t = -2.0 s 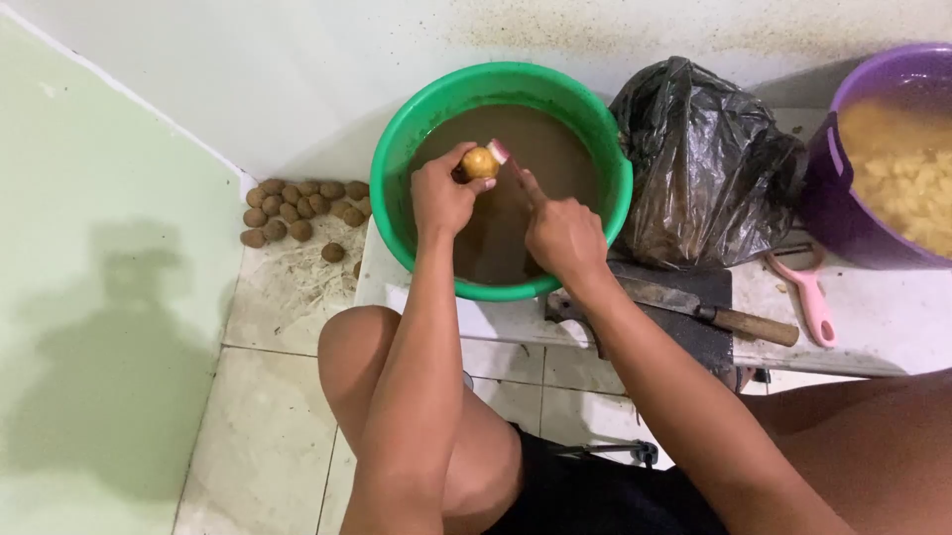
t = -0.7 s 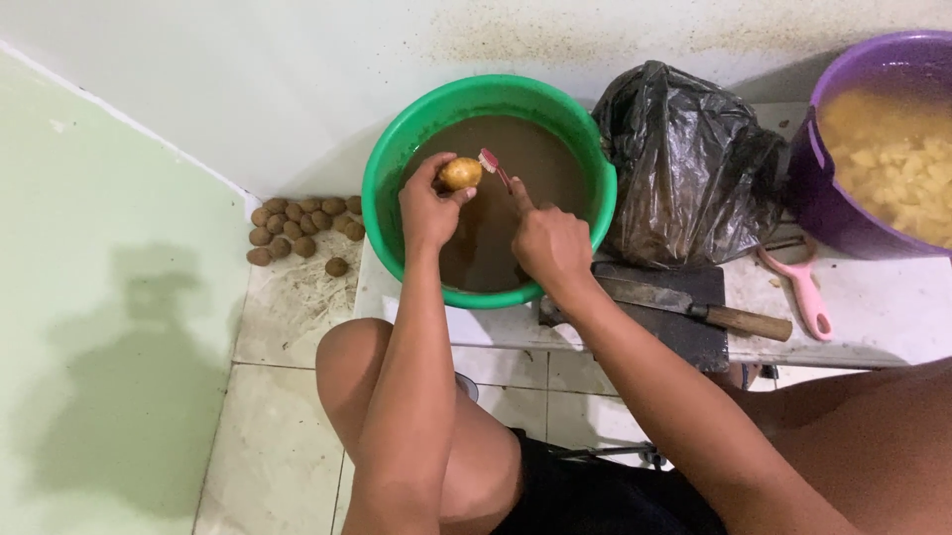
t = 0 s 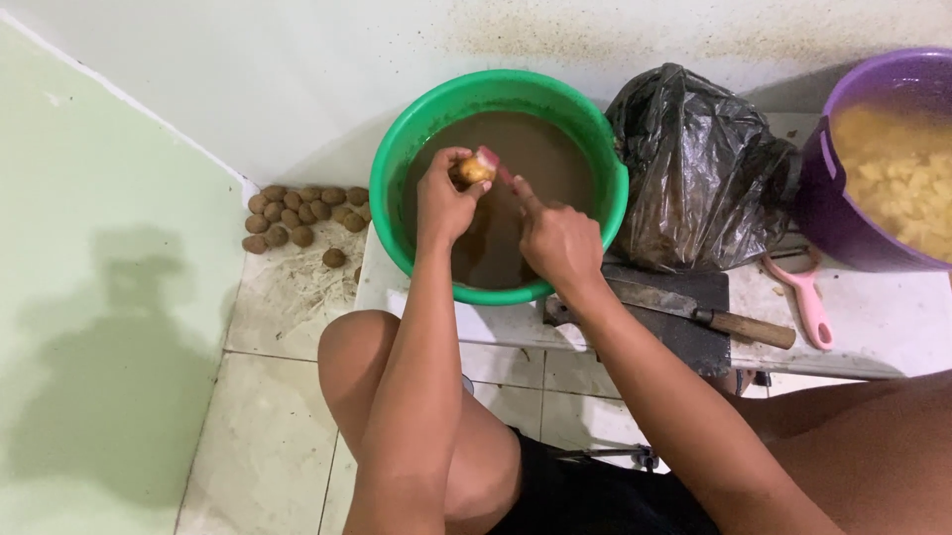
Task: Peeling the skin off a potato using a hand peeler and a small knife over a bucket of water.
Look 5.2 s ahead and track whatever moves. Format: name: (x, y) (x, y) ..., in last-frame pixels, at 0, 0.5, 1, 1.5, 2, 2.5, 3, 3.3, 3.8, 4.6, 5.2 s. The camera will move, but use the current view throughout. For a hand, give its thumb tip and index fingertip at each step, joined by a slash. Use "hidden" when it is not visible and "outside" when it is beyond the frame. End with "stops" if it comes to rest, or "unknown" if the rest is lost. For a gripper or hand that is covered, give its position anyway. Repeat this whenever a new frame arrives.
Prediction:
red toothbrush: (506, 175) (497, 186) (513, 207) (499, 185) (510, 169) (499, 181) (505, 197) (509, 184) (499, 179) (518, 172) (501, 172)
left hand: (489, 185)/(469, 156) (474, 188)/(458, 151) (461, 163)/(448, 139) (464, 173)/(443, 147) (479, 165)/(469, 146) (464, 169)/(464, 156) (450, 159)/(446, 139) (434, 158)/(440, 139) (452, 160)/(448, 139) (491, 173)/(476, 144) (435, 150)/(450, 138)
right hand: (530, 213)/(515, 184) (528, 221)/(506, 193) (532, 230)/(530, 235) (527, 214)/(511, 194) (537, 212)/(518, 179) (531, 219)/(511, 192) (533, 219)/(514, 200) (530, 211)/(519, 189) (526, 215)/(510, 190) (539, 210)/(527, 183) (529, 212)/(505, 177)

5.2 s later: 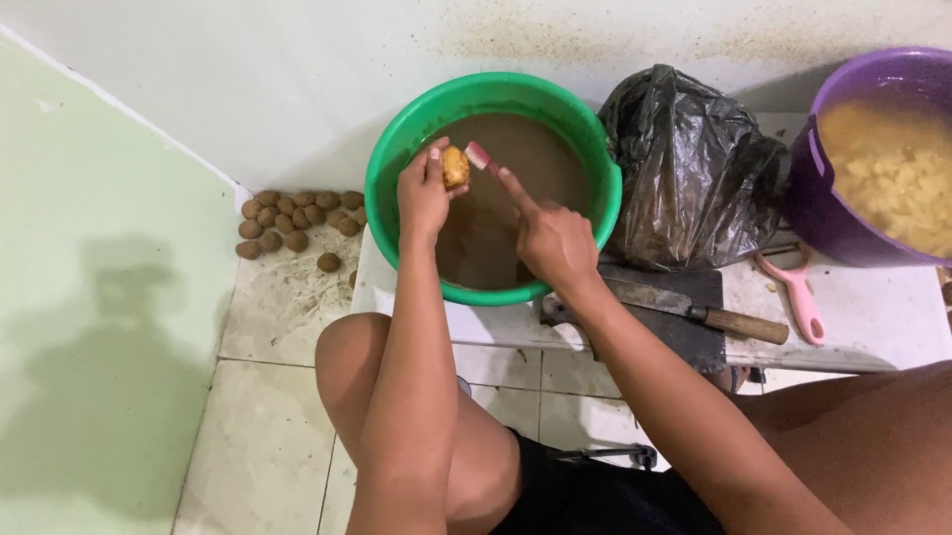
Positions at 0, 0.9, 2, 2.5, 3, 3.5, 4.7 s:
small yellow potato: (454, 166) (455, 170) (477, 186) (463, 182) (464, 179) (475, 181) (458, 172)
red toothbrush: (497, 172) (505, 169) (502, 186) (495, 190) (514, 200) (503, 181) (507, 195)
left hand: (431, 151)/(445, 139) (434, 144)/(454, 164) (491, 196)/(479, 176) (478, 193)/(463, 172) (482, 196)/(454, 161) (497, 195)/(479, 173) (471, 179)/(460, 153)
right hand: (526, 212)/(502, 177) (532, 216)/(507, 178) (530, 221)/(510, 204) (527, 221)/(507, 203) (531, 226)/(522, 222) (532, 219)/(510, 192) (530, 223)/(521, 216)

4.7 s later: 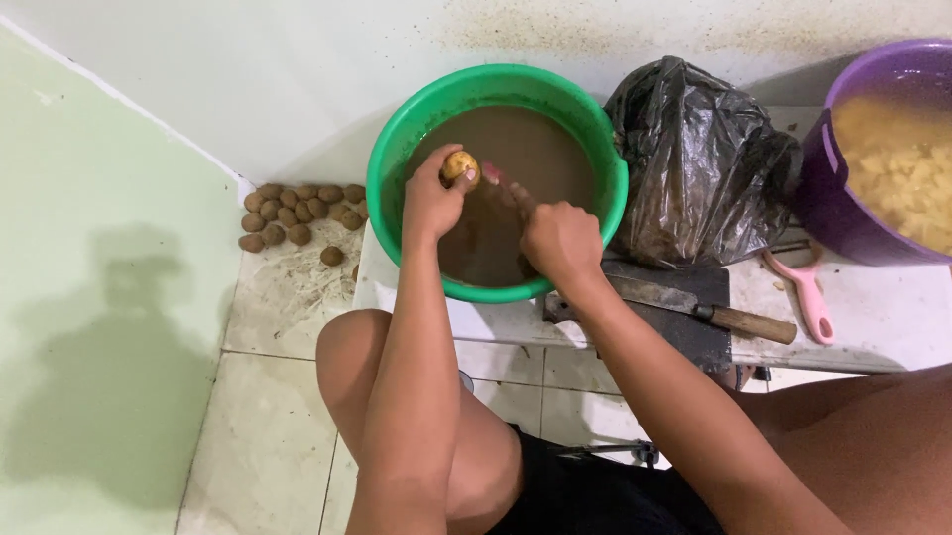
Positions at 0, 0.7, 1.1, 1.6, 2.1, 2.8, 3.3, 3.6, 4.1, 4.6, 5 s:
small yellow potato: (460, 166) (477, 175) (480, 160) (461, 172) (471, 178) (457, 177) (473, 178) (455, 167) (475, 165) (463, 162) (449, 160)
red toothbrush: (509, 190) (506, 175) (508, 181) (501, 181) (498, 184) (493, 191) (504, 178) (516, 199) (509, 165) (504, 173) (516, 193)
left hand: (472, 174)/(461, 147) (497, 186)/(478, 159) (493, 171)/(476, 140) (482, 192)/(455, 152) (482, 200)/(467, 161) (472, 193)/(450, 161) (485, 193)/(462, 160) (476, 183)/(447, 149) (490, 178)/(478, 144) (470, 165)/(456, 147) (459, 157)/(435, 152)
right hand: (532, 219)/(523, 211) (537, 216)/(512, 187) (533, 217)/(513, 189) (522, 210)/(509, 191) (528, 214)/(510, 198) (521, 220)/(509, 212) (533, 212)/(514, 190) (537, 221)/(527, 212) (539, 211)/(512, 177) (535, 219)/(510, 186) (533, 217)/(524, 217)

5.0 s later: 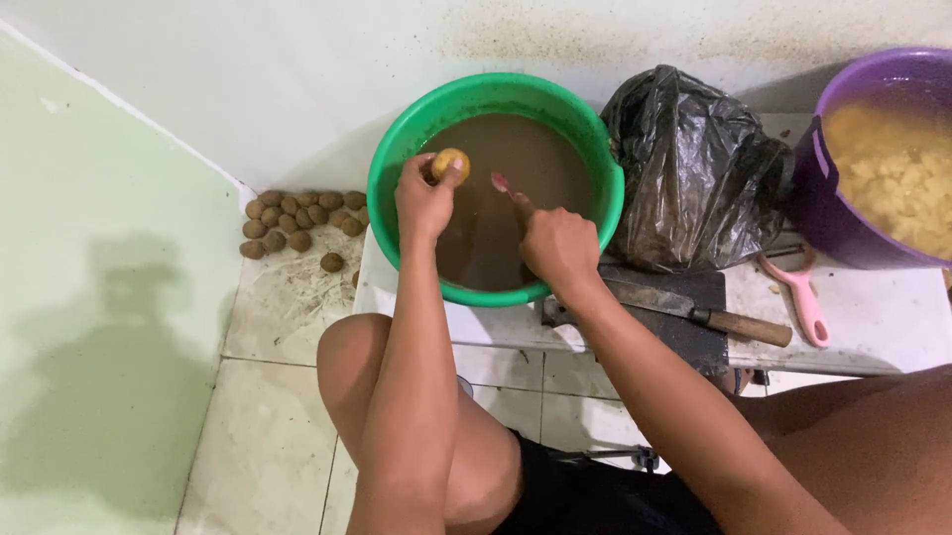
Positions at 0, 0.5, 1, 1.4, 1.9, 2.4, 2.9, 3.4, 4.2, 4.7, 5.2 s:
small yellow potato: (449, 166) (475, 176) (469, 164) (459, 171) (468, 176) (458, 163) (450, 163) (471, 173) (476, 175) (492, 179) (463, 171)
red toothbrush: (515, 198) (506, 177) (512, 184) (509, 178) (503, 183) (519, 185) (525, 189) (500, 177) (504, 180) (516, 199) (510, 183)
left hand: (459, 163)/(435, 158) (489, 189)/(469, 160) (470, 174)/(459, 134) (443, 169)/(455, 143) (470, 167)/(470, 160) (454, 164)/(453, 135) (442, 154)/(446, 141) (491, 189)/(468, 147) (487, 187)/(465, 156) (502, 193)/(482, 154) (476, 189)/(452, 145)
right hand: (531, 222)/(523, 221) (532, 220)/(512, 186) (534, 220)/(518, 190) (532, 218)/(516, 187) (532, 224)/(509, 194) (534, 224)/(522, 191) (541, 223)/(526, 200) (529, 217)/(506, 187) (533, 219)/(511, 191) (533, 224)/(518, 206) (529, 218)/(519, 194)

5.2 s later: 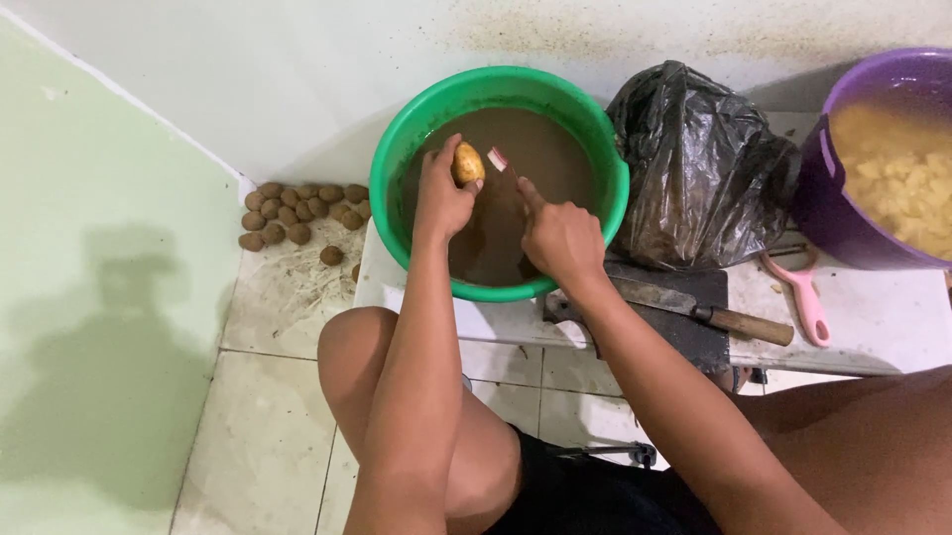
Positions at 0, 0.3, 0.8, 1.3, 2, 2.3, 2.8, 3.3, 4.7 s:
small yellow potato: (467, 165) (472, 166) (477, 166) (472, 166) (475, 167) (487, 168) (491, 166) (464, 176) (464, 217)
red toothbrush: (515, 177) (509, 183) (514, 183) (512, 177) (512, 173) (513, 166) (521, 162) (510, 186) (523, 216)
left hand: (480, 183)/(456, 138) (489, 187)/(464, 143) (487, 186)/(473, 138) (480, 168)/(463, 136) (482, 169)/(461, 146) (493, 174)/(481, 138) (497, 172)/(488, 134) (483, 186)/(465, 141) (477, 230)/(465, 208)
right hand: (534, 212)/(523, 188) (536, 215)/(512, 190) (537, 213)/(521, 193) (533, 213)/(519, 188) (536, 214)/(521, 183) (538, 213)/(525, 179) (543, 212)/(528, 171) (528, 217)/(519, 202) (538, 237)/(532, 230)

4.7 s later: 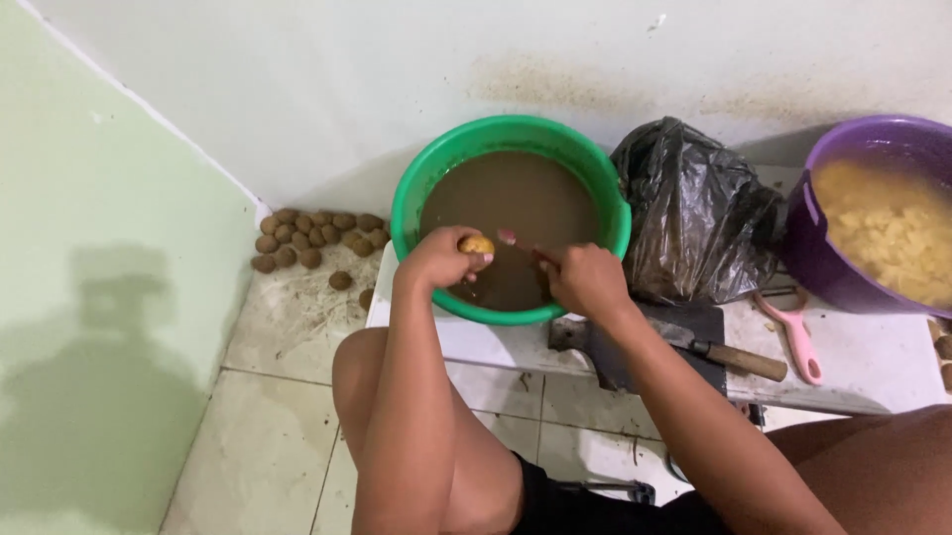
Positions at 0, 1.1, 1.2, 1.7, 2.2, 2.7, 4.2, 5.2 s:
small yellow potato: (476, 247) (504, 234) (497, 232) (492, 231) (496, 220) (511, 227) (489, 228) (503, 226)
red toothbrush: (531, 248) (522, 234) (521, 230) (534, 235) (533, 235) (536, 225) (541, 243) (534, 239)
left hand: (488, 258)/(476, 238) (517, 246)/(512, 231) (511, 244)/(505, 227) (502, 247)/(489, 216) (513, 238)/(505, 218) (525, 245)/(518, 222) (499, 247)/(482, 209) (513, 246)/(502, 212)
right hand: (544, 268)/(539, 262) (539, 269)/(522, 242) (544, 262)/(526, 237) (555, 268)/(538, 250) (555, 273)/(533, 248) (559, 262)/(538, 237) (560, 274)/(555, 271) (545, 279)/(536, 248)

